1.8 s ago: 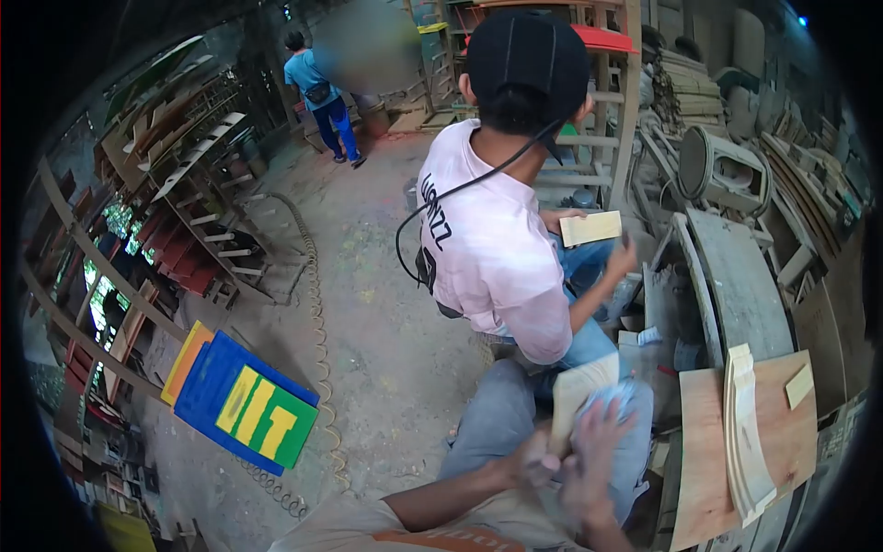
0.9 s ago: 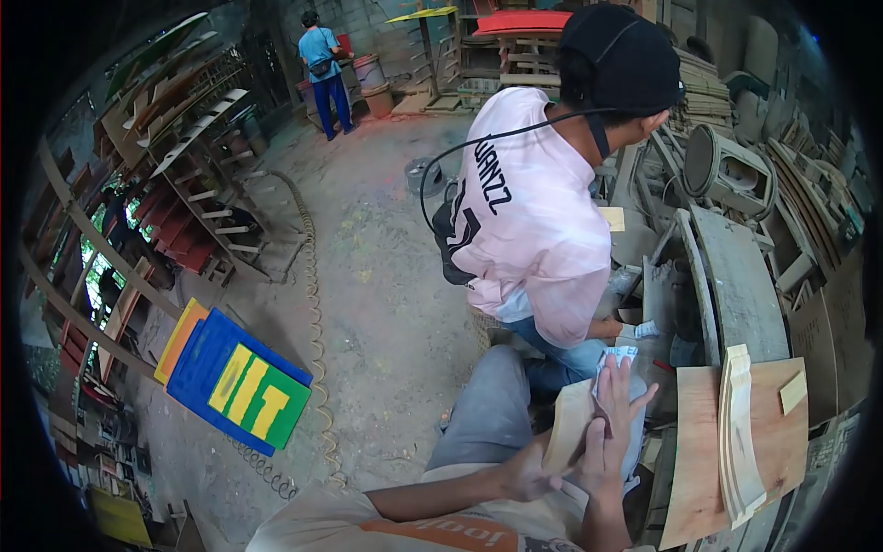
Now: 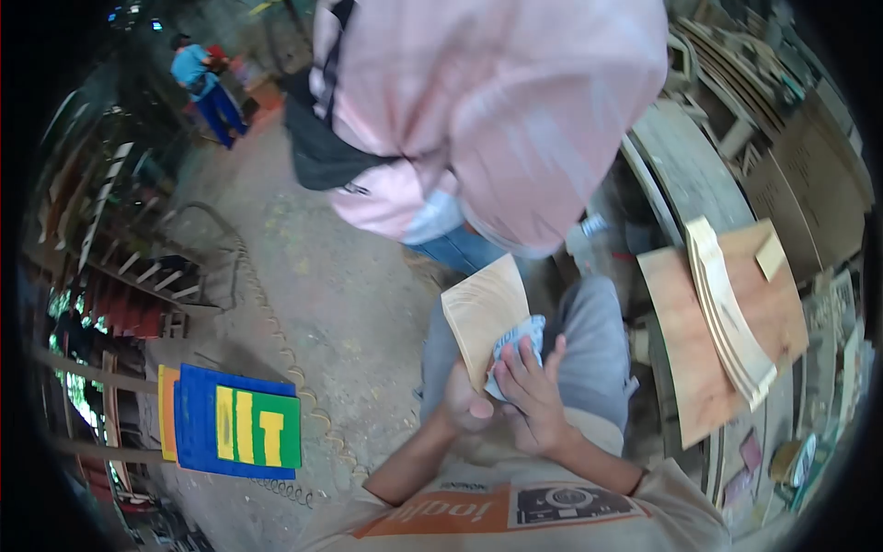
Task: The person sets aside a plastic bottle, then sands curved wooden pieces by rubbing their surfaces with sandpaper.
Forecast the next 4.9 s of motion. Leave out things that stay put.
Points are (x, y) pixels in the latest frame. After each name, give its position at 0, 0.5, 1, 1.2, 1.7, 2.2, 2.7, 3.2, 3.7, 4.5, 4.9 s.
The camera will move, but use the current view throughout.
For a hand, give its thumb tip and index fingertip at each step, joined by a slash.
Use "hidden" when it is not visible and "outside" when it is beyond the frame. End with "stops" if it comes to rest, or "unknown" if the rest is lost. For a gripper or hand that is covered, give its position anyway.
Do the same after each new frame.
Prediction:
curved pale wooden slat: (486, 320) (509, 350) (522, 322) (534, 329) (571, 346) (517, 269) (473, 249) (440, 261) (551, 297) (543, 280) (551, 286)
sandpaper sheet, maroon with blue-printed back: (516, 352) (553, 292) (565, 298) (575, 290) (615, 258) (547, 235) (527, 326) (498, 342) (563, 287) (551, 251) (546, 196)
left hand: (484, 388)/(516, 347) (517, 429)/(530, 347) (541, 393)/(545, 331) (549, 416)/(558, 331) (566, 447)/(584, 331) (486, 305)/(549, 253) (408, 273)/(502, 220) (383, 304)/(477, 238) (550, 372)/(570, 336) (560, 351)/(567, 307) (559, 356)/(540, 305)
right hand: (509, 391)/(497, 347) (541, 358)/(531, 314) (549, 358)/(544, 310) (559, 355)/(553, 306) (594, 332)/(585, 275) (536, 307)/(522, 248) (507, 375)/(496, 334) (492, 387)/(474, 343) (590, 336)/(557, 266) (584, 336)/(534, 284) (614, 252)/(556, 231)

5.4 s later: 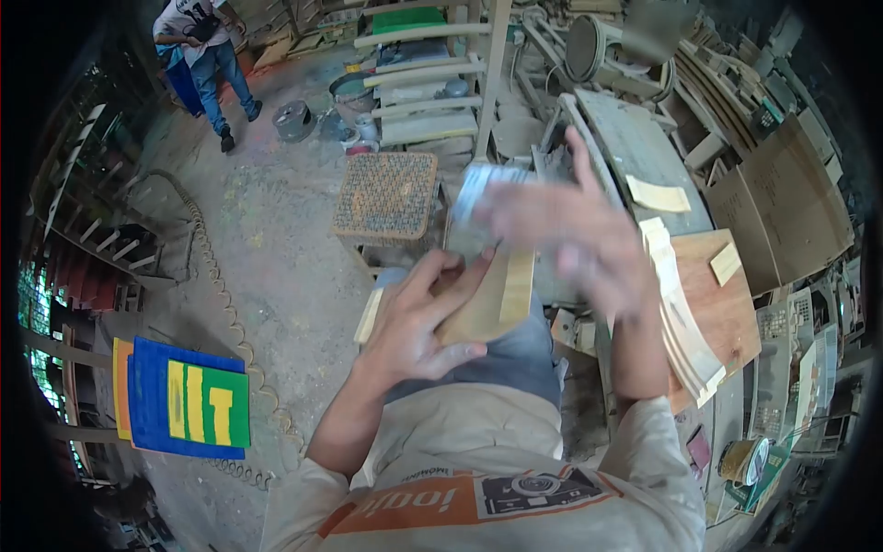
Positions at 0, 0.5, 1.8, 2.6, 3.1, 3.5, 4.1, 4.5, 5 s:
curved pale wooden slat: (502, 283) (414, 267) (302, 250) (332, 264) (339, 271) (318, 260) (325, 248) (327, 245) (355, 252)
sandpaper sheet, maroon with blue-printed back: (494, 196) (523, 203) (359, 271) (358, 290) (364, 301) (363, 296) (429, 252) (411, 296) (415, 296)
left hand: (485, 350)/(476, 261) (362, 305)/(453, 256) (256, 274)/(316, 210) (299, 287)/(353, 241) (298, 289)/(345, 248) (258, 279)/(311, 229) (229, 257)/(267, 194) (235, 253)/(274, 195) (263, 255)/(304, 206)
right hand: (556, 218)/(506, 203) (538, 240)/(510, 188) (385, 325)/(354, 287) (387, 344)/(353, 308) (395, 353)/(360, 323) (393, 350)/(359, 317) (449, 310)/(421, 278) (439, 345)/(406, 315) (448, 330)/(418, 297)

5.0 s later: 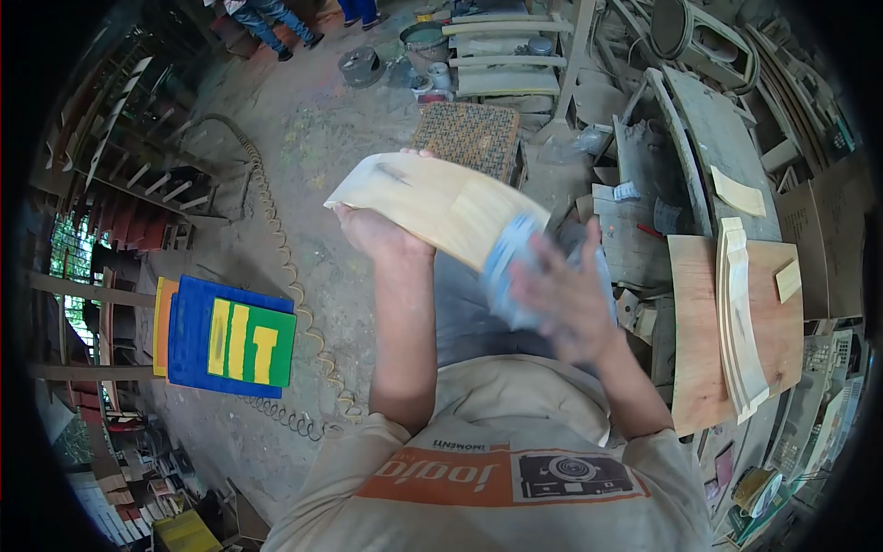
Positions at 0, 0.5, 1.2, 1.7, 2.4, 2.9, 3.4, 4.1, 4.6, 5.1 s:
curved pale wooden slat: (439, 204) (450, 214) (533, 279) (440, 243) (528, 336) (580, 313) (590, 284) (617, 280) (633, 276) (633, 282)
sandpaper sheet, maroon with blue-printed back: (513, 265) (602, 181) (522, 136) (529, 352) (602, 255) (614, 276) (596, 270) (589, 269) (588, 279) (616, 284)
left hand: (332, 200)/(385, 149) (364, 195)/(400, 158) (491, 202)/(557, 211) (390, 191)/(437, 203) (530, 353)/(545, 292) (574, 307)/(581, 299) (542, 266)/(556, 294) (584, 252)/(574, 285) (630, 259)/(595, 277) (628, 285)/(598, 285)
right hand: (544, 307)/(516, 266) (614, 229)/(596, 180) (530, 187)/(501, 142) (558, 369)/(523, 355) (595, 271)/(594, 237) (610, 290)/(612, 261) (589, 281)/(600, 258) (596, 295)/(583, 277) (616, 307)/(583, 291) (615, 305)/(600, 290)

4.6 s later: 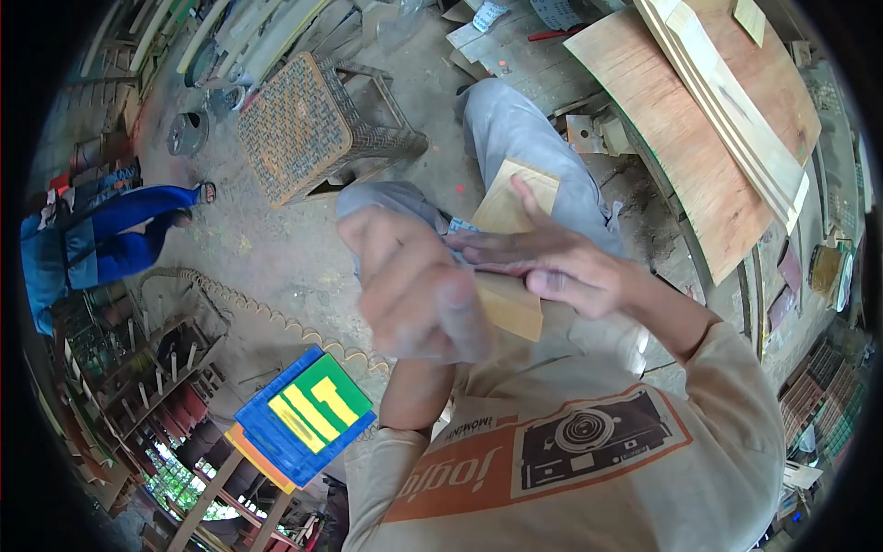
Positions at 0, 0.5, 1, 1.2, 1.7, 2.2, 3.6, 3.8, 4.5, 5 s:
curved pale wooden slat: (505, 248) (520, 243) (524, 229) (532, 222) (542, 230) (553, 220) (498, 251) (499, 262) (509, 232) (523, 222)
sandpaper sheet, maroon with blue-printed back: (466, 240) (528, 177) (513, 175) (483, 232) (484, 220) (534, 175) (515, 267) (517, 286) (497, 263) (521, 228)
left hand: (456, 273)/(451, 278) (501, 286)/(466, 283) (526, 269)/(482, 277) (543, 271)/(499, 283) (548, 276)/(494, 276) (559, 230)/(505, 238) (366, 371)/(402, 289) (330, 404)/(390, 306) (472, 310)/(452, 266) (527, 300)/(504, 258)
right hand: (531, 257)/(474, 254) (545, 210)/(513, 197) (537, 210)/(503, 196) (540, 245)/(493, 244) (540, 225)/(507, 220) (556, 211)/(525, 205) (569, 307)/(519, 285) (577, 320)/(525, 298) (555, 296)/(512, 277) (575, 255)/(536, 234)

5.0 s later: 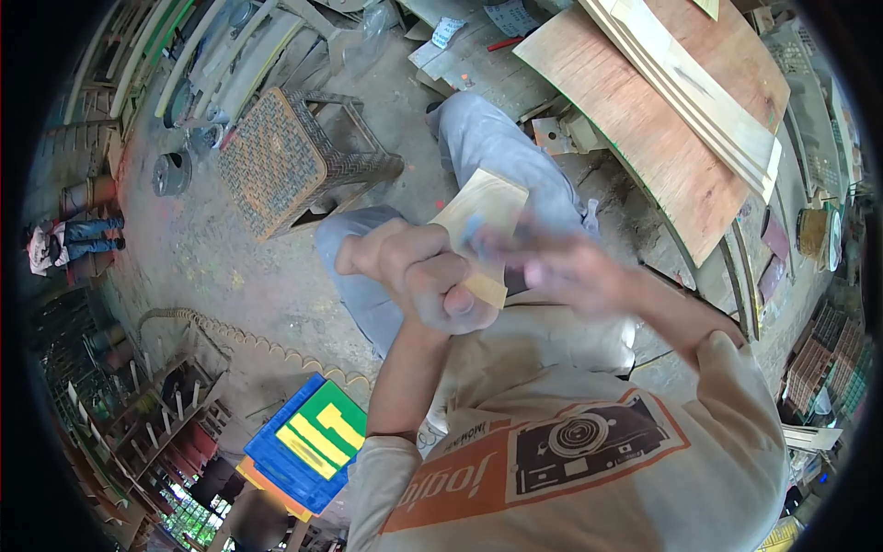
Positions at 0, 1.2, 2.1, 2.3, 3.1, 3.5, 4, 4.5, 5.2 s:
curved pale wooden slat: (469, 232) (470, 219) (479, 239) (472, 254) (476, 246) (478, 250) (482, 240) (475, 236) (480, 226)
sandpaper sheet, maroon with blue-printed back: (483, 237) (470, 228) (478, 175) (455, 198) (451, 232) (481, 177) (435, 219) (419, 207) (508, 190)
left hand: (477, 304)/(458, 268) (442, 265)/(426, 241) (500, 276)/(442, 267) (503, 277)/(441, 267) (507, 286)/(455, 277) (524, 303)/(469, 292) (546, 292)/(486, 289) (540, 280)/(479, 267) (557, 280)/(478, 254)
right hand: (537, 256)/(499, 241) (528, 233)/(490, 230) (500, 200)/(481, 198) (498, 212)/(474, 213) (502, 257)/(468, 244) (503, 216)/(481, 205) (497, 235)/(469, 226) (502, 233)/(466, 228) (532, 232)/(505, 210)

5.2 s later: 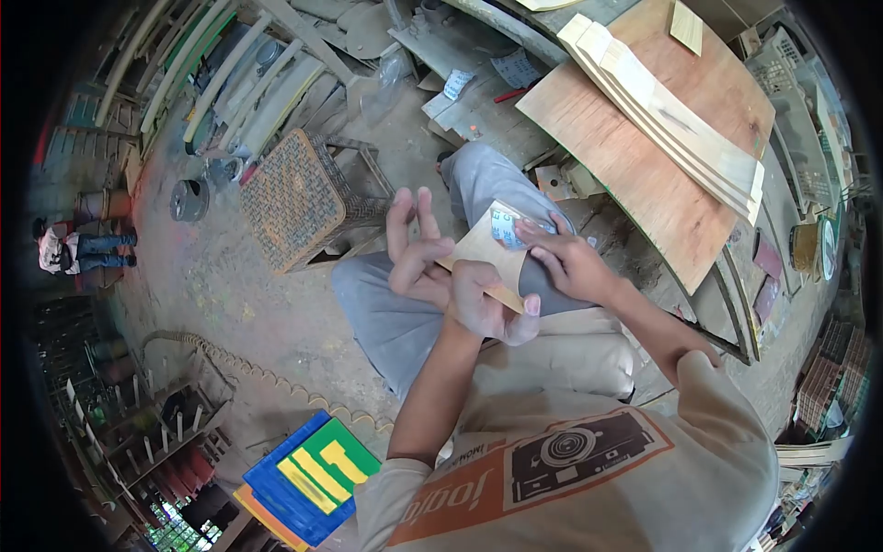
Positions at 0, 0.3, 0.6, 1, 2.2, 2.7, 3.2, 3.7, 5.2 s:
curved pale wooden slat: (486, 254) (484, 259) (487, 252) (485, 240) (495, 211) (476, 229) (485, 238) (481, 239) (417, 198)
sandpaper sheet, maroon with blue-printed back: (510, 230) (513, 236) (509, 236) (495, 238) (526, 254) (514, 231) (503, 208) (482, 203) (591, 157)
left hand: (548, 295)/(484, 278) (539, 296)/(472, 274) (516, 271)/(460, 261) (502, 254)/(449, 234) (531, 214)/(469, 187) (505, 211)/(452, 187) (500, 218)/(444, 193) (495, 230)/(443, 205) (374, 230)/(311, 219)
right hand: (532, 266)/(509, 247) (540, 273)/(519, 252) (535, 266)/(513, 244) (527, 270)/(507, 248) (535, 263)/(514, 243) (525, 250)/(508, 235) (511, 235)/(498, 227) (499, 228)/(479, 214) (561, 186)/(561, 168)

